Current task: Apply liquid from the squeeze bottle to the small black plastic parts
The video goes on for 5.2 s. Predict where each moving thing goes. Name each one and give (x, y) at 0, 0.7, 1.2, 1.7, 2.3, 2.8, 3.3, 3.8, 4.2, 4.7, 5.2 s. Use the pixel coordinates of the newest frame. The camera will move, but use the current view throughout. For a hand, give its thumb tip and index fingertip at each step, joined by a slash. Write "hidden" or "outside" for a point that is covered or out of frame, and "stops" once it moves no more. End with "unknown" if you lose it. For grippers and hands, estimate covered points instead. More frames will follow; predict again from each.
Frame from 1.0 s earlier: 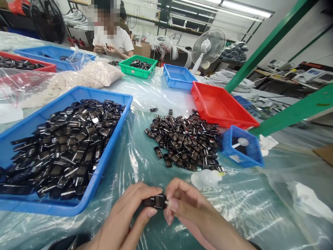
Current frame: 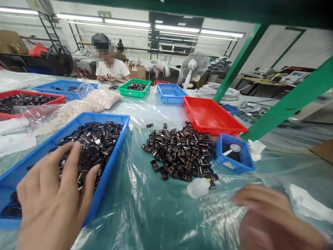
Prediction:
translucent squeeze bottle with yellow nozzle: (199, 187) (200, 189) (195, 193) (192, 208) (190, 214) (190, 214) (190, 215) (189, 214) (190, 214) (193, 212) (193, 211)
small black plastic part: hidden (157, 163) (144, 198) (150, 199) (152, 206) (153, 212) (153, 213) (153, 213) (153, 215) (155, 204) (156, 209)
left hand: (98, 176)/(87, 144) (160, 165)/(160, 162) (152, 192)/(153, 203) (148, 200)/(159, 202) (156, 211)/(162, 196) (157, 218)/(162, 204) (158, 219)/(162, 205) (158, 219)/(162, 200) (160, 222)/(162, 208) (149, 207)/(162, 194) (152, 212)/(162, 197)
right hand: (243, 215)/(243, 201) (195, 190)/(192, 180) (188, 197)/(186, 184) (186, 211)/(186, 196) (188, 221)/(181, 201) (187, 228)/(178, 203) (185, 232)/(177, 202) (186, 229)/(179, 201) (186, 228)/(179, 203) (188, 226)/(182, 200) (189, 228)/(181, 198)

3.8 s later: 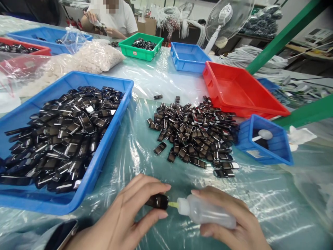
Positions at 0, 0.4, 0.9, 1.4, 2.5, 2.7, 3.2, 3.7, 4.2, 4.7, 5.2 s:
translucent squeeze bottle with yellow nozzle: (207, 211) (207, 211) (211, 207) (213, 209) (212, 180) (211, 173) (210, 173) (210, 173) (210, 173) (210, 173) (209, 181)
small black plastic part: (158, 201) (157, 200) (161, 191) (162, 196) (146, 172) (139, 169) (140, 177) (148, 190) (157, 208) hidden hidden
small black plastic part: (160, 148) (160, 148) (160, 148) (160, 148) (160, 148) (160, 148) (160, 148) (160, 148) (160, 148) (160, 148) (163, 159)
left hand: (163, 208)/(171, 188) (165, 210)/(168, 193) (154, 193)/(171, 181) (156, 199)/(171, 184) (144, 174)/(151, 163) (136, 170)/(144, 162) (137, 180)/(147, 169) (144, 193)/(156, 181) (150, 208)/(168, 197) (121, 149)/(122, 121) (160, 162)/(168, 162)
right hand: (200, 226)/(195, 194) (200, 224)/(193, 194) (200, 219)/(196, 191) (202, 223)/(198, 191) (208, 185)/(206, 166) (211, 180)/(218, 165) (153, 185)/(145, 182) (170, 197)/(171, 201) (168, 209)/(165, 199) (239, 186)/(285, 167) (201, 184)/(200, 172)

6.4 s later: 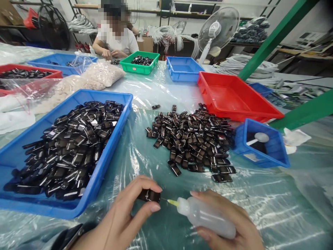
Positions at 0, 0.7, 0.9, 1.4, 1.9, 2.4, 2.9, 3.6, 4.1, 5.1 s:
translucent squeeze bottle with yellow nozzle: (207, 216) (207, 223) (206, 223) (207, 222) (206, 221) (206, 216) (206, 218) (207, 213) (204, 182) (204, 182)
small black plastic part: (150, 196) (154, 211) (154, 211) (154, 212) (153, 210) (157, 207) (157, 208) (149, 192) (126, 171) (141, 194)
left hand: (157, 197)/(161, 191) (164, 220)/(168, 210) (165, 219)/(167, 210) (163, 225)/(167, 207) (166, 219)/(163, 210) (158, 212)/(167, 196) (158, 213)/(167, 200) (151, 196)/(157, 185) (124, 172)/(135, 168) (139, 194)/(152, 198)
right hand: (199, 222)/(192, 197) (199, 239)/(191, 201) (198, 236)/(190, 200) (197, 237)/(190, 202) (196, 232)/(188, 198) (200, 228)/(191, 198) (199, 228)/(190, 196) (201, 217)/(195, 188) (212, 204)/(223, 191) (156, 186)/(147, 188)

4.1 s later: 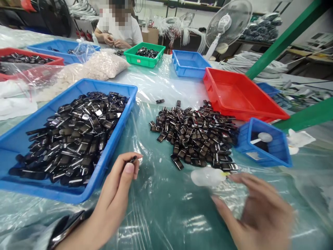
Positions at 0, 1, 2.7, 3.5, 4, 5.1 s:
translucent squeeze bottle with yellow nozzle: (208, 176) (208, 176) (208, 176) (203, 186) (202, 187) (215, 209)
small black plastic part: (132, 161) (146, 184) hidden hidden hidden hidden
small black plastic part: hidden hidden hidden (161, 146) (161, 189) (159, 185)
left hand: (131, 162)/(141, 160) (146, 184)/(157, 188) (106, 131)/(89, 96) (152, 153)/(165, 146) (166, 189)/(162, 198) (159, 190)/(169, 183)
right hand: (215, 197)/(228, 185) (160, 178)/(151, 179) outside (196, 191)/(196, 177) (195, 190)/(193, 175) (206, 213)/(201, 189)

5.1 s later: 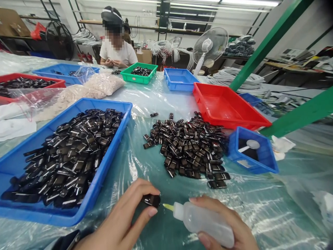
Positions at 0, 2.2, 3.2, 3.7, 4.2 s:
translucent squeeze bottle with yellow nozzle: (204, 222) (197, 220) (195, 185) stops
small black plastic part: (151, 201) (152, 213) (139, 188) (143, 196) (150, 203)
left hand: (152, 206)/(161, 197) (155, 222)/(161, 210) (139, 188)/(150, 183) (145, 199)/(154, 190) (148, 210)/(158, 196)
right hand: (198, 227)/(192, 202) (192, 231)/(186, 205) (179, 224)/(173, 212) (160, 204)/(154, 210) (164, 204)/(157, 210)

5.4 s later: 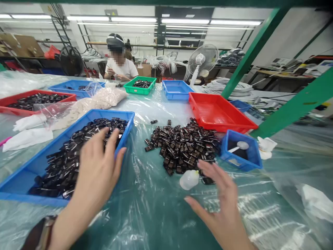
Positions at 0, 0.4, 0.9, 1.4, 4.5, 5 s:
translucent squeeze bottle with yellow nozzle: (189, 180) (190, 184) (191, 186) (190, 186) (203, 224) (202, 224)
small black plastic part: hidden hidden (169, 163) (152, 176) (160, 214) (160, 215)
left hand: (132, 151)/(128, 134) (164, 150)/(164, 140) (170, 164)/(171, 161) (155, 177)/(158, 175) (166, 220)/(171, 212) (166, 222)/(170, 213)
right hand: (192, 189)/(209, 166) (190, 189)/(189, 175) (190, 191)/(189, 177) (188, 191)/(188, 177) (196, 240)/(190, 207) (195, 243)/(189, 209)

